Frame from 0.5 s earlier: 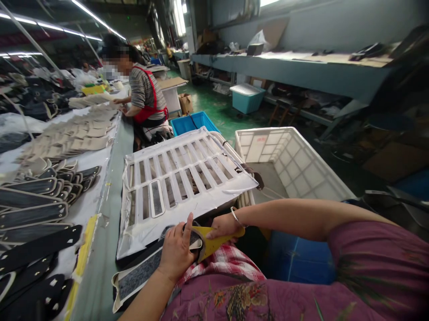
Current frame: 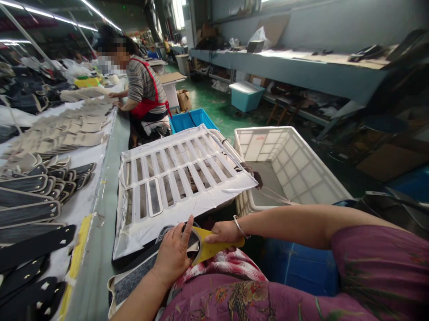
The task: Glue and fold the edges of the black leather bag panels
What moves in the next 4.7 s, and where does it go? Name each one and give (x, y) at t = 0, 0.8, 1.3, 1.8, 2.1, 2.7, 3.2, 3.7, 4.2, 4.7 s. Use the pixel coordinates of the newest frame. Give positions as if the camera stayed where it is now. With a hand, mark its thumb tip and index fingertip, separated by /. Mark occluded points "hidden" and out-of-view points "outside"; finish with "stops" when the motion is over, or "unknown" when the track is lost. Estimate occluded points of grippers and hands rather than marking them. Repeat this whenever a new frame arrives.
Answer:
yellow forked plastic tool: (210, 244) (204, 246) (206, 224) (185, 222) (203, 222) (210, 212) (210, 240) (210, 236) (211, 233) (202, 211)
black leather bag with grey felt base: (151, 267) (149, 266) (154, 269) (152, 268) (154, 265) (155, 265) (163, 262) (160, 260) (154, 267) (155, 264)
left hand: (186, 251)/(191, 218) (192, 255)/(186, 218) (195, 255)/(184, 223) (192, 248)/(188, 227) (194, 256)/(184, 224) (195, 259)/(185, 222) (190, 250)/(191, 225) (192, 259)/(189, 218) (192, 257)/(182, 224) (189, 254)/(183, 224)
right hand: (205, 240)/(216, 250) (200, 236)/(205, 256) (193, 230)/(198, 231) (180, 222)/(183, 225) (190, 224)/(192, 225) (191, 220)/(197, 220) (196, 254)/(205, 249) (196, 252)/(204, 245) (197, 229)/(201, 241) (191, 209)/(193, 213)

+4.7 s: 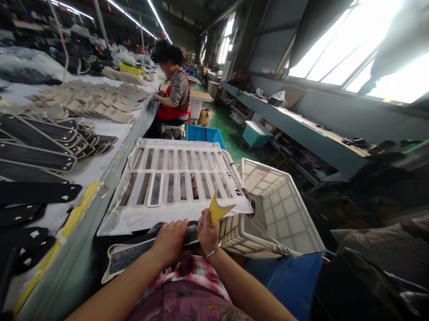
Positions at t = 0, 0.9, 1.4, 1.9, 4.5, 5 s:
yellow forked plastic tool: (214, 214) (208, 221) (207, 235) (206, 252) hidden hidden
black leather bag with grey felt base: (153, 251) (148, 256) (152, 250) hidden (165, 245) (163, 245)
right hand: (208, 209)/(203, 214) (201, 217)/(197, 222) unknown

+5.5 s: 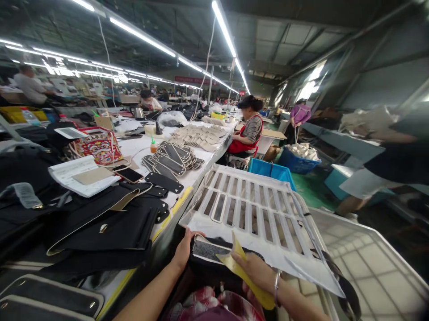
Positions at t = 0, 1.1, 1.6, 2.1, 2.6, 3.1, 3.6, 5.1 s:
yellow forked plastic tool: (243, 269) (203, 234) (203, 231) (207, 236) (222, 247) (212, 213) (179, 226) (256, 228)
left hand: (186, 227)/(202, 234) (181, 233)/(191, 238) unknown
right hand: (232, 251)/(236, 273) (194, 229)/(201, 228) (194, 231)/(198, 228) (198, 231)/(202, 233) (213, 235)/(218, 240) (210, 206)/(207, 212) (186, 209)/(185, 223) (250, 223)/(249, 226)

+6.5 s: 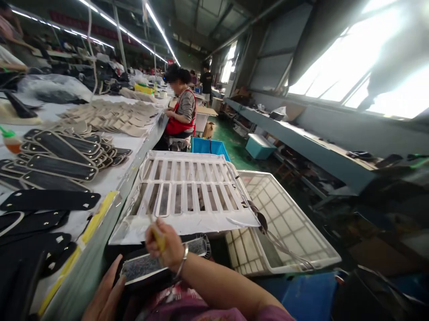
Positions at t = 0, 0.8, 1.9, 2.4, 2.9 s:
yellow forked plastic tool: (158, 235) (218, 211) (222, 238) (223, 212) (213, 210)
black leather bag with grey felt base: (163, 263) (166, 261) (168, 262) (169, 259) (170, 258)
left hand: (123, 263)/(122, 246) (205, 265)/(200, 237) (202, 263)/(201, 235) (204, 258)/(203, 232) (205, 257)/(204, 232)
right hand: (159, 218)/(150, 241) (222, 204)/(213, 206) (226, 225)/(212, 229) (224, 205)/(214, 210) (215, 215)/(216, 210)

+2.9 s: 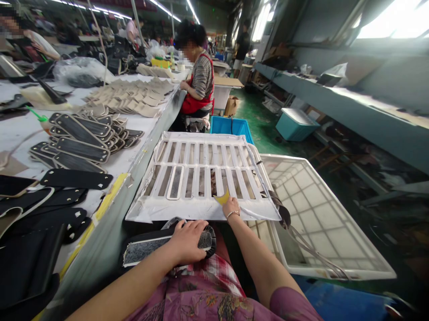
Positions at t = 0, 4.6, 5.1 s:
black leather bag with grey felt base: (168, 247) (174, 221) (165, 222)
black oblong leather panel with studs: hidden (172, 242) (164, 240)
left hand: (204, 253)/(208, 224) (124, 246)/(116, 262) (121, 246)/(114, 261)

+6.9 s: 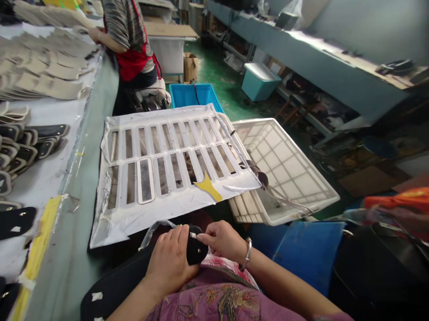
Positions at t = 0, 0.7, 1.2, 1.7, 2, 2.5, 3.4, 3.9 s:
black leather bag with grey felt base: (137, 259) (136, 257) (140, 253) (139, 256) (142, 248) (151, 244) (135, 254) (139, 250)
black oblong leather panel with studs: (144, 275) (145, 270) (146, 266) (146, 274) (147, 272) (155, 268) (133, 284) (140, 275)
left hand: (194, 253)/(189, 227) (193, 252)/(191, 227) (198, 252)/(192, 226) (182, 265)/(180, 234) (169, 278)/(165, 241) (161, 284)/(157, 249) (112, 320)/(113, 275) (83, 320)/(81, 304)
right hand: (198, 236)/(206, 245) (199, 241)/(206, 248) (199, 240)/(207, 245) (197, 241)/(206, 235) (200, 240)/(195, 216) (192, 243)/(177, 234) (147, 303)/(131, 263) (122, 314)/(111, 272)

